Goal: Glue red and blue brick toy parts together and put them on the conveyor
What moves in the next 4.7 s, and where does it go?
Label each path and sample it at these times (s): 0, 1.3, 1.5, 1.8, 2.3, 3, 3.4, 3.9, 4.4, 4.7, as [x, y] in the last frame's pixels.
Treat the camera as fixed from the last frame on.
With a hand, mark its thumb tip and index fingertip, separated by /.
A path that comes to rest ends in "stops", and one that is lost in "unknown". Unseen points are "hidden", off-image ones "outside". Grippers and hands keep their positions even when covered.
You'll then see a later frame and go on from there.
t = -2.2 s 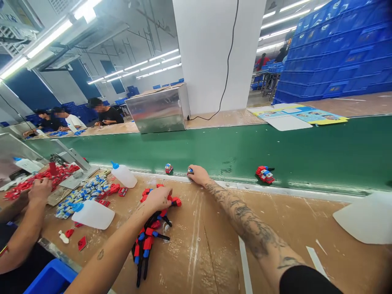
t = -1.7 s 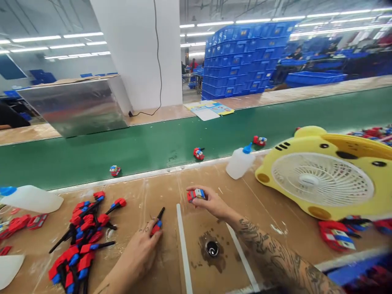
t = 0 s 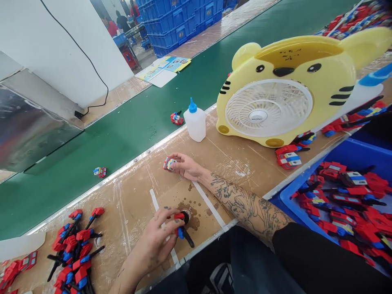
red brick toy body with white and blue panel: [170, 164] [128, 160] [128, 144] [138, 134] [159, 115] stops
red brick toy body with white and blue panel: [100, 171] [100, 171] [100, 171] [100, 171] [100, 171] [169, 156] [183, 155] [177, 154] [173, 160] [173, 162]
red and blue brick arm with black rod: [181, 226] [123, 156] [125, 134] [132, 135] [158, 112] stops
red and blue brick arm with black rod: [96, 214] [96, 214] [96, 214] [96, 214] [96, 215] [123, 212] [125, 212] [185, 228] [167, 202] [156, 174]
left hand: [172, 230]/[184, 223] [159, 155]/[148, 147] [150, 141]/[143, 135] [152, 139]/[146, 135] [101, 211]/[101, 208] [122, 219]/[124, 209] [127, 216]/[127, 205] [180, 235]/[195, 228] [166, 205]/[166, 193] [158, 177]/[151, 169]
right hand: [171, 167]/[170, 158] [163, 180]/[161, 160] [164, 180]/[161, 165] [166, 180]/[163, 171] [136, 161]/[124, 161] [147, 169]/[147, 163] [171, 164]/[169, 155] [175, 155]/[171, 150] [173, 163]/[171, 153] [171, 167]/[167, 157]

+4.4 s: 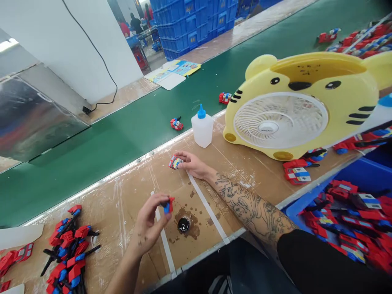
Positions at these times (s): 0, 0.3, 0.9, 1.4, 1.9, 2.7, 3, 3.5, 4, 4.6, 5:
red brick toy body with white and blue panel: [175, 163] [168, 167] [158, 171] [150, 144] [135, 144] [30, 144] stops
red and blue brick arm with black rod: [168, 206] [155, 177] [149, 171] [145, 140] [149, 137] [31, 141] stops
left hand: [167, 209]/[168, 197] [161, 179]/[154, 171] [171, 171]/[162, 164] [159, 147]/[149, 138] [158, 144]/[148, 133] [80, 179]/[80, 169] [62, 189]/[59, 179] [73, 188]/[69, 180] [80, 185]/[77, 178] [81, 182]/[78, 177] [89, 180]/[87, 176]
right hand: [177, 167]/[175, 156] [175, 171]/[171, 160] [169, 178]/[166, 166] [171, 168]/[172, 161] [171, 168]/[177, 172] [145, 155]/[150, 169] [109, 135]/[122, 171] [121, 134]/[137, 171] [127, 130]/[140, 173] [129, 131]/[139, 175] [140, 128]/[154, 167]

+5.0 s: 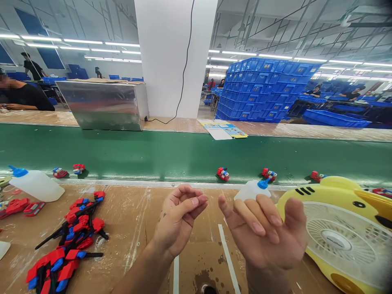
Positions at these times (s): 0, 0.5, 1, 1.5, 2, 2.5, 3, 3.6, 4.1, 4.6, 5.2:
left hand: [198, 198]/[191, 191] [194, 197]/[187, 189] [196, 197]/[188, 191] [196, 197]/[188, 191] [197, 198]/[190, 191] [196, 200]/[191, 192] [197, 198]/[190, 190] [194, 194]/[187, 186] [195, 195]/[189, 188] [195, 196]/[189, 189] [191, 191]/[184, 185]
right hand: [292, 197]/[277, 229] [280, 195]/[266, 227] [285, 199]/[269, 233] [287, 199]/[272, 234] [307, 213]/[283, 249] [306, 224]/[281, 253] [297, 207]/[276, 235] [286, 202]/[269, 238] [285, 203]/[266, 239] [289, 207]/[261, 237] [271, 195]/[255, 228]

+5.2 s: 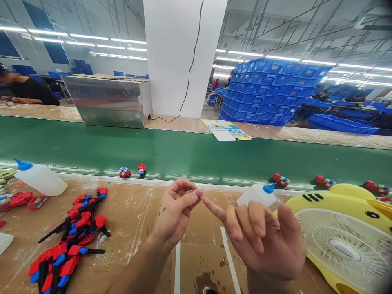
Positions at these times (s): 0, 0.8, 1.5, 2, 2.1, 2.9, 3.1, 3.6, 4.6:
red brick toy body with white and blue panel: [141, 170] [141, 170] [141, 170] [141, 170] [141, 170] [141, 170] [141, 170] [181, 171] [219, 229]
red and blue brick arm with black rod: hidden hidden hidden hidden hidden hidden hidden [98, 223] [133, 274]
left hand: [198, 193]/[191, 186] [209, 201]/[201, 194] [202, 196]/[192, 191] [207, 202]/[201, 198] [209, 205]/[205, 201] [202, 194]/[195, 187] [188, 193]/[183, 188] [106, 244]/[115, 238] [132, 277]/[141, 256]
right hand: [286, 202]/[271, 237] [307, 215]/[279, 250] [203, 204]/[203, 202] [212, 205]/[214, 208] [214, 206]/[217, 209] [210, 202]/[208, 201] [208, 189]/[212, 201] [179, 176]/[179, 169] [220, 233]/[213, 216]

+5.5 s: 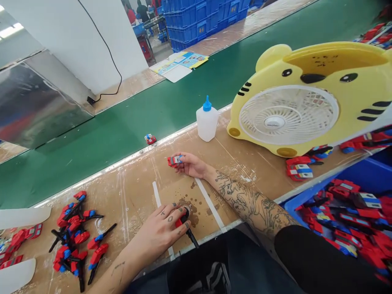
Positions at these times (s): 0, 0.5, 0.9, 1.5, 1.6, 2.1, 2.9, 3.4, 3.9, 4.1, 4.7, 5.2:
red brick toy body with white and blue panel: [176, 161] [174, 165] [173, 167] [164, 163] [156, 160] [145, 138] [159, 130] stops
red brick toy body with white and blue panel: [150, 139] [150, 139] [150, 139] [150, 139] [150, 139] [177, 130] [192, 145] [190, 150] [188, 149] [189, 146] [181, 149] [179, 151]
red and blue brick arm with black rod: [183, 221] [167, 201] [156, 174] [155, 163] [149, 156] [141, 133] [156, 127] stops
red and blue brick arm with black rod: [98, 240] [98, 240] [98, 240] [98, 240] [98, 240] hidden hidden [95, 239] [142, 210] [151, 207] [184, 221] [182, 221]
left hand: [180, 229]/[193, 224] [168, 207]/[170, 193] [157, 178]/[152, 168] [162, 164]/[157, 158] [159, 156]/[152, 151] [144, 140]/[137, 131] [138, 159]/[131, 149] [98, 243]/[94, 241] [139, 202]/[149, 205] [147, 207]/[158, 200] [180, 226]/[193, 223] [174, 222]/[188, 219]
right hand: [180, 160]/[173, 157] [179, 165]/[171, 160] [176, 170]/[168, 161] [161, 170]/[156, 156] [156, 163]/[148, 153] [168, 131]/[166, 123] [181, 146]/[179, 143] [181, 145]/[175, 143] [185, 143]/[181, 141] [189, 138]/[184, 138] [183, 148]/[180, 142] [182, 154]/[179, 145]

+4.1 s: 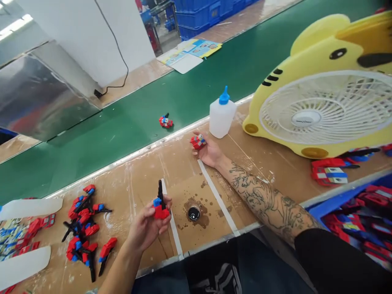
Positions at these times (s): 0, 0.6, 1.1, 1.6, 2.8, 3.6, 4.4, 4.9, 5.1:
red brick toy body with white and blue panel: [198, 142] [198, 144] [197, 145] [183, 157] [166, 128] [152, 134] stops
red and blue brick arm with black rod: [160, 206] [198, 222] [196, 223] [161, 169] [161, 123] [151, 129] stops
red and blue brick arm with black rod: [107, 251] [107, 251] [107, 251] [107, 251] hidden hidden [112, 245] [115, 230] [117, 225]
left hand: [157, 206]/[168, 199] [191, 228]/[206, 225] [185, 224]/[201, 221] [167, 174]/[161, 164] [171, 133]/[164, 123] [148, 151]/[141, 140] [118, 246]/[119, 233] [117, 233]/[126, 218] [122, 234]/[133, 221]
right hand: [201, 134]/[195, 134] [195, 145]/[191, 138] [193, 151]/[189, 141] [188, 165]/[180, 152] [181, 162]/[179, 145] [182, 161]/[180, 158] [181, 163]/[184, 162] [182, 164]/[186, 162] [177, 165]/[182, 163]

